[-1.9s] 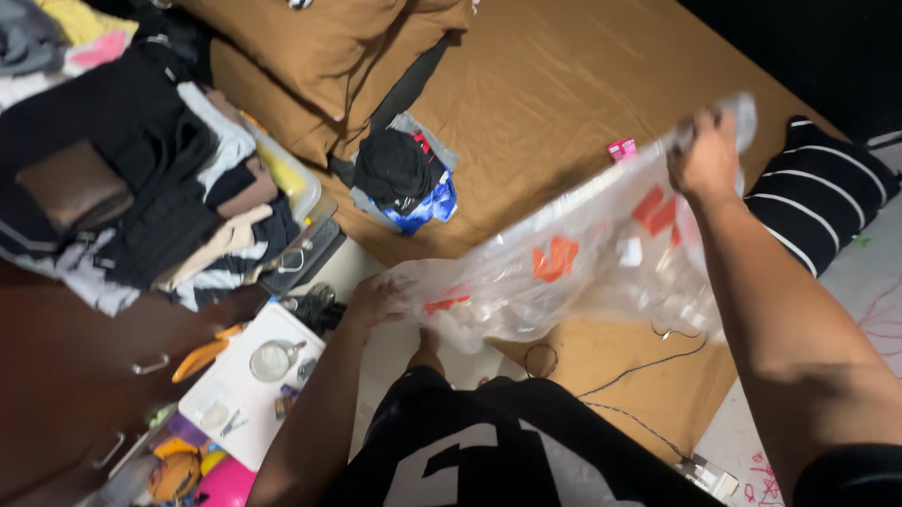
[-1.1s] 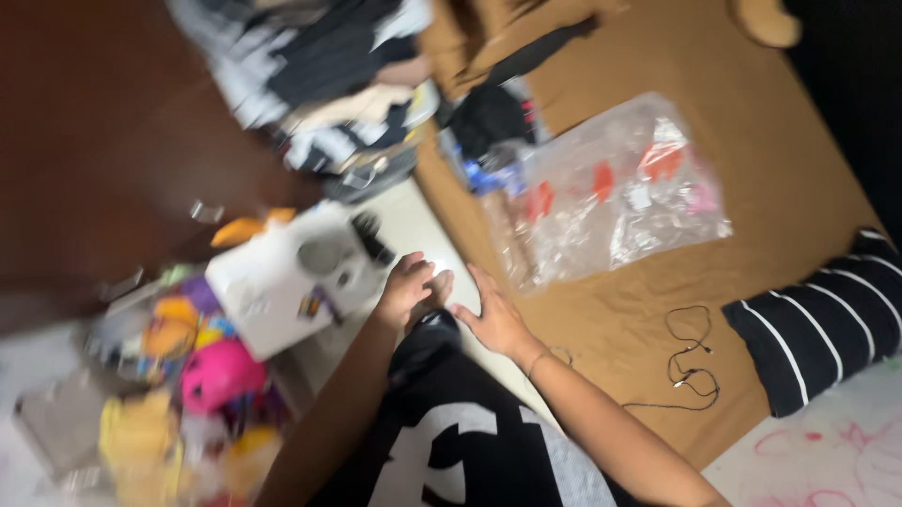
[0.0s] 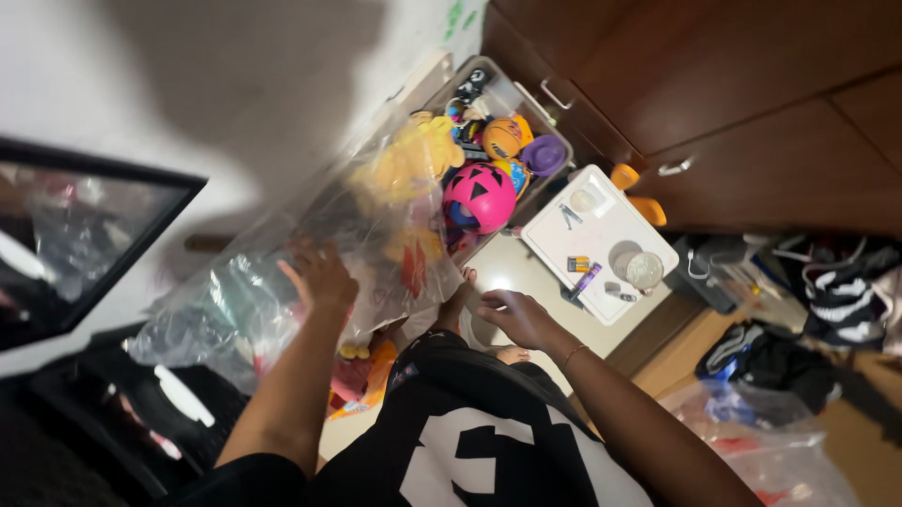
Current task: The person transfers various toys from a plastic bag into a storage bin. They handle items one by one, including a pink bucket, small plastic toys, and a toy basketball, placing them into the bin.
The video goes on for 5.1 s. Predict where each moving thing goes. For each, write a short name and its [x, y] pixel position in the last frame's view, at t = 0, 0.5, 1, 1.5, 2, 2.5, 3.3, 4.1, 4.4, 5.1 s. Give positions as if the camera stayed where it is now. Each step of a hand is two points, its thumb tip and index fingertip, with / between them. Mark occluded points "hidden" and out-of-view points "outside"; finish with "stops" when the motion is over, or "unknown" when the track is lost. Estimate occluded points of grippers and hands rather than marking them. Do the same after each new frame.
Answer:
clear plastic bag with red print: [317, 268] [268, 255] outside [319, 379] [373, 447] [380, 445] [405, 323] [385, 285] [363, 306] [366, 317]
yellow plush backpack: [409, 158] [409, 158] [409, 158] [409, 158] [409, 158] [409, 158] [409, 158] [298, 124] [230, 193] [188, 271]
left hand: [343, 279]/[324, 241] [251, 232]/[252, 223] outside [244, 484]/[265, 480] [351, 459]/[346, 444] [343, 452]/[347, 445] [369, 363]/[364, 365] [364, 326]/[356, 321] [355, 344]/[345, 339] [362, 371]/[356, 364]
right hand: [480, 312]/[486, 299] [480, 298]/[481, 283] [447, 185]/[468, 129] [372, 268]/[355, 277] [413, 482]/[391, 467] [474, 437]/[480, 413] [418, 213]/[414, 193] [345, 128]/[311, 94] [300, 170]/[240, 143] [293, 223]/[267, 201]

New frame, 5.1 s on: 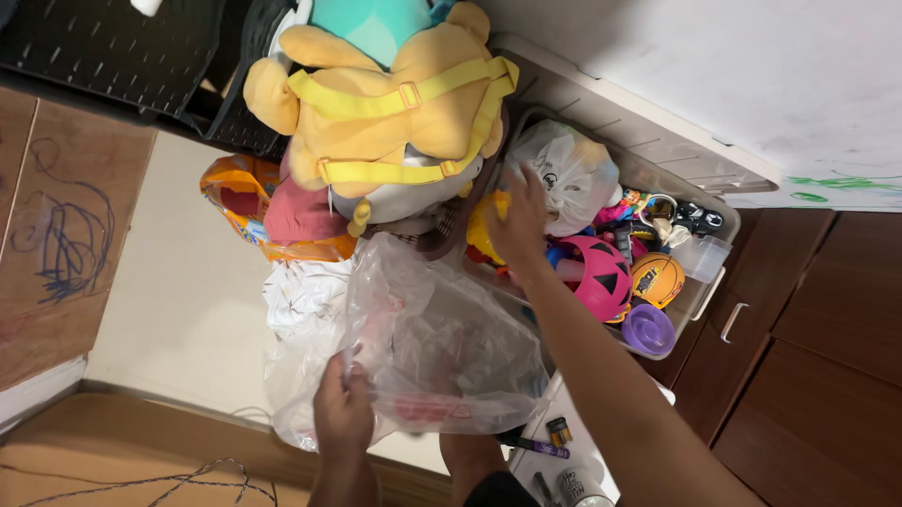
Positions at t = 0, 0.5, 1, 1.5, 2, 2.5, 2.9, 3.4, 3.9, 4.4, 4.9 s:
clear plastic bag with red print: [430, 349] [435, 354] [458, 348] [474, 350] [485, 376] [452, 388] [451, 344] [448, 327] [451, 314] [456, 313] [462, 312]
round yellow plastic toy: [486, 228] [481, 220] [488, 233] [531, 233] [404, 322] stops
left hand: [356, 367]/[355, 348] [327, 358]/[338, 350] [385, 361]/[392, 351] [391, 351]/[398, 339] [402, 373]/[410, 343] [383, 363]/[377, 355] [387, 322]/[386, 321] [382, 315]/[387, 313] [383, 309]/[389, 306] [388, 306]/[392, 302] [394, 307]/[399, 303]
right hand: [489, 201]/[506, 165] [476, 234]/[475, 208] [500, 256]/[502, 232] [566, 252]/[567, 253] [479, 404]/[491, 416] [527, 358]/[525, 359] [499, 288]/[503, 284] [474, 262]/[486, 249] [479, 265]/[490, 250] [491, 277]/[495, 273] [508, 289]/[515, 283]

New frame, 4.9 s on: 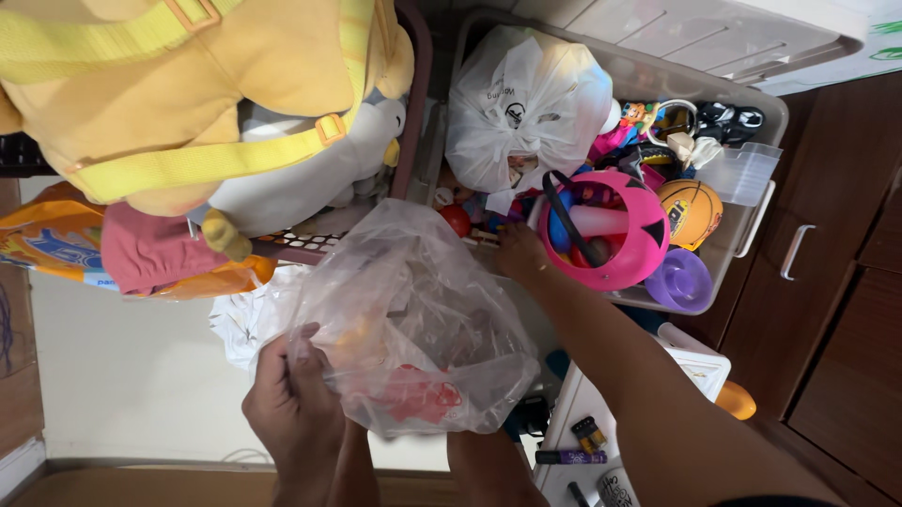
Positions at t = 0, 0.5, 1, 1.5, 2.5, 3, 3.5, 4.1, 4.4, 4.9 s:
clear plastic bag with red print: [411, 324] [421, 340] [414, 349] [413, 356] [474, 324] [488, 319] [485, 325] [389, 401] [340, 450] [317, 461]
small pink and purple toy: hidden [514, 265] [523, 352] [540, 319] [548, 282] [516, 307] [516, 307] hidden hidden hidden
pink pumpkin bucket: [603, 230] [603, 230] [603, 230] [603, 230] [603, 230] [603, 230] [593, 228] [516, 287] [370, 341] [184, 367]
left hand: [299, 344]/[312, 331] [314, 352]/[326, 339] [303, 370]/[310, 353] [296, 372]/[302, 357] [406, 338]/[396, 312] [416, 335]/[407, 307] [416, 346]/[407, 318] [310, 445]/[312, 446] outside outside
right hand: [494, 258]/[502, 249] [526, 251]/[520, 247] [526, 305]/[517, 295] [535, 283]/[533, 271] [510, 291]/[511, 282] [610, 265]/[649, 239] [608, 251]/[659, 234] [571, 323]/[563, 293] [419, 348]/[414, 312] [219, 359]/[211, 326]

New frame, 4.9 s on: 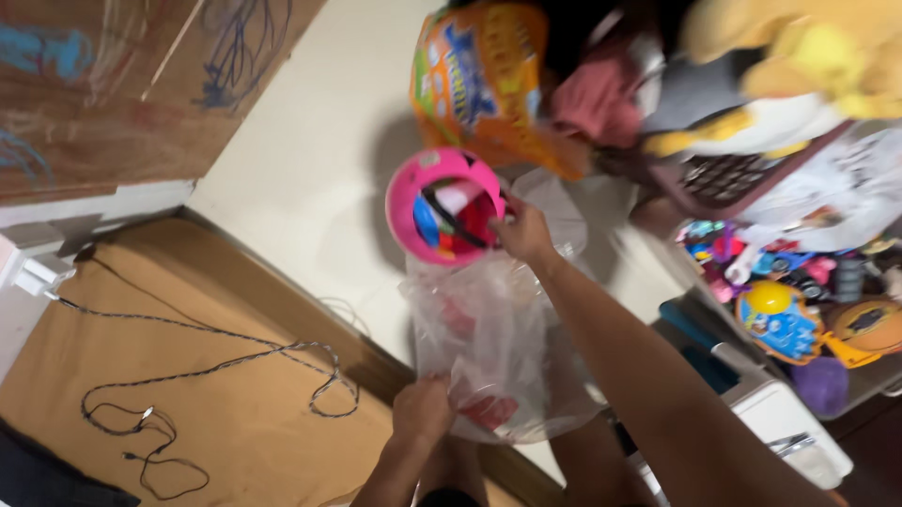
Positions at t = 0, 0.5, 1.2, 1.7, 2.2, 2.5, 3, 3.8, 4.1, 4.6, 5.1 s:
clear plastic bag with red print: [493, 352] [476, 343] [496, 298] [594, 315] [707, 369] [691, 354] [762, 352] [774, 346] [768, 345] [782, 346] [789, 346]
pink pumpkin bucket: [445, 207] [418, 183] [393, 166] stops
purple plastic stick toy: hidden hidden hidden hidden hidden hidden hidden hidden hidden [859, 293] [761, 344]
left hand: [447, 395]/[444, 389] [407, 342]/[410, 344] [380, 271]/[399, 276] [494, 290]/[513, 286] [676, 343]/[673, 380] [710, 335]/[681, 310] [731, 355]/[730, 303] [739, 337]/[737, 286] [734, 339]/[736, 290] [742, 339]/[737, 304] [757, 344]/[755, 289]
right hand: [492, 220]/[493, 189] [448, 197]/[452, 188] [484, 191]/[494, 174] [583, 379]/[627, 293] [681, 419]/[678, 400] [666, 415]/[658, 393] [759, 318]/[786, 302] [725, 312]/[734, 289] [714, 309]/[716, 291] [886, 345]/[887, 343] [757, 400]/[752, 391]

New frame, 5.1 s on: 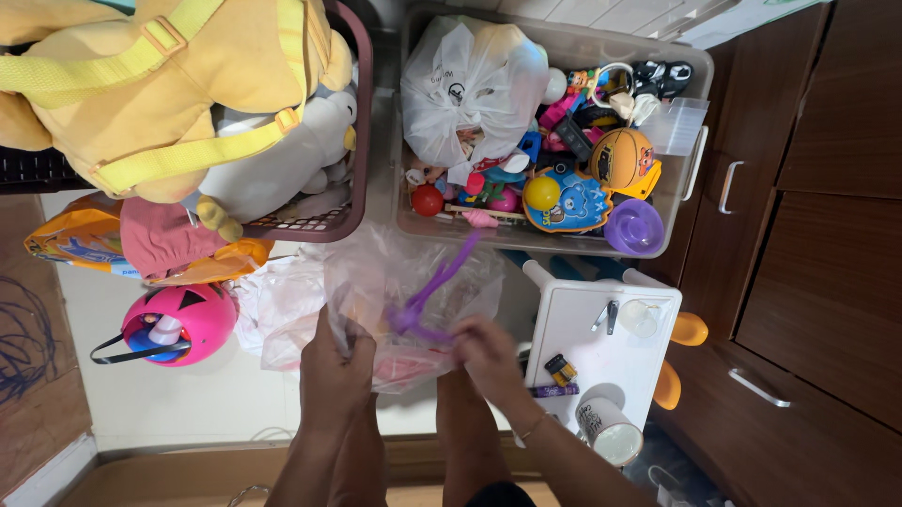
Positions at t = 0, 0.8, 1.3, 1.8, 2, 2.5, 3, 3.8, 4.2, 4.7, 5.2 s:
clear plastic bag with red print: [402, 310] [428, 295] [427, 289] [429, 281] [427, 276] [429, 277] [430, 290] [447, 271] [428, 285] [439, 283] [461, 275]
purple plastic stick toy: [427, 299] [441, 265] stops
yellow ball: [541, 193] [541, 193] [533, 209] [494, 204] stops
blue and orange bear paddle: [571, 201] [571, 201] [571, 201] [560, 203] [551, 207] [564, 221] [402, 311] [423, 267] stops
purple plastic bowl: [634, 227] [634, 227] [634, 227] [634, 227] [634, 227] [634, 227] [634, 227] [622, 221] [432, 281] hidden hidden
left hand: [362, 336]/[345, 291] [404, 338]/[400, 288] [394, 335]/[393, 291] [400, 319]/[394, 269] [395, 316]/[391, 268] [381, 328]/[370, 264] [381, 291]/[394, 281] [395, 270]/[399, 264] [399, 278]/[407, 276] [391, 279]/[402, 278] [413, 281]/[424, 289]
right hand: [460, 336]/[452, 333] [555, 208]/[566, 192] [528, 224]/[545, 190] [568, 210]/[602, 195] [582, 211]/[609, 194] [594, 219]/[597, 214] [429, 317]/[408, 296] [588, 233]/[593, 228] [468, 292]/[467, 286] [461, 283]/[462, 282] [636, 185]/[658, 175]

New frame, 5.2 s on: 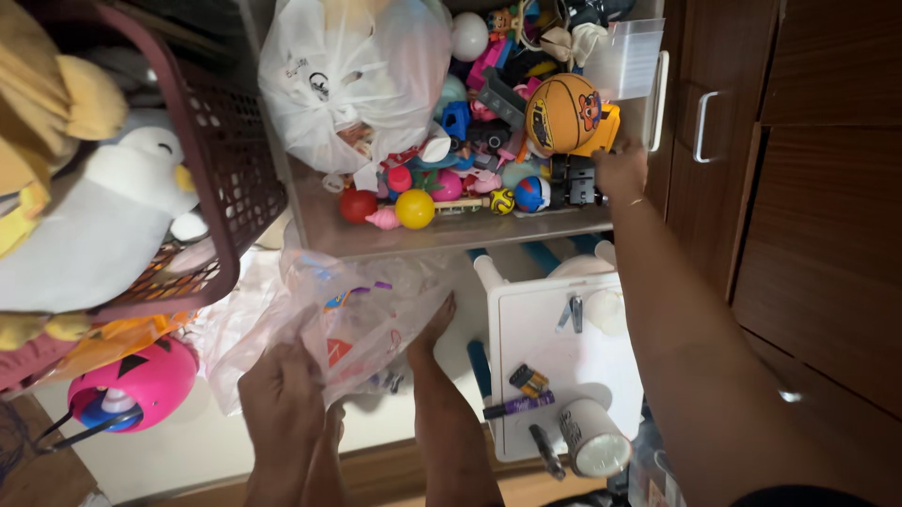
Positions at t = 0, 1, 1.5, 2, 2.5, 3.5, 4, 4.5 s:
clear plastic bag with red print: [359, 317] [294, 365] [304, 362] [317, 360] [355, 310] [319, 325] [278, 346] [225, 357]
yellow toy truck: [592, 158] [366, 324] [335, 345] [305, 313] [280, 286] stops
clear plastic container: [626, 59] [626, 59] [626, 59] [626, 59] [628, 57] [376, 202] [357, 211] [274, 229]
small cream cloth: [575, 44] [575, 44] [575, 44] [575, 44] [575, 44] [431, 190] [419, 199] [387, 269]
left hand: [292, 341]/[315, 343] [255, 366]/[262, 373] [193, 383]/[248, 365] [215, 373]/[260, 351] [281, 326]/[311, 318] [247, 330]/[289, 323] [260, 359]/[250, 320] [292, 329]/[279, 284]
right hand: [593, 149]/[620, 132] [416, 319]/[401, 305] [320, 371]/[323, 361] [441, 239]/[444, 232] [579, 80]/[594, 34] [425, 191]/[425, 182] [421, 205]/[418, 202] [417, 205]/[397, 229]

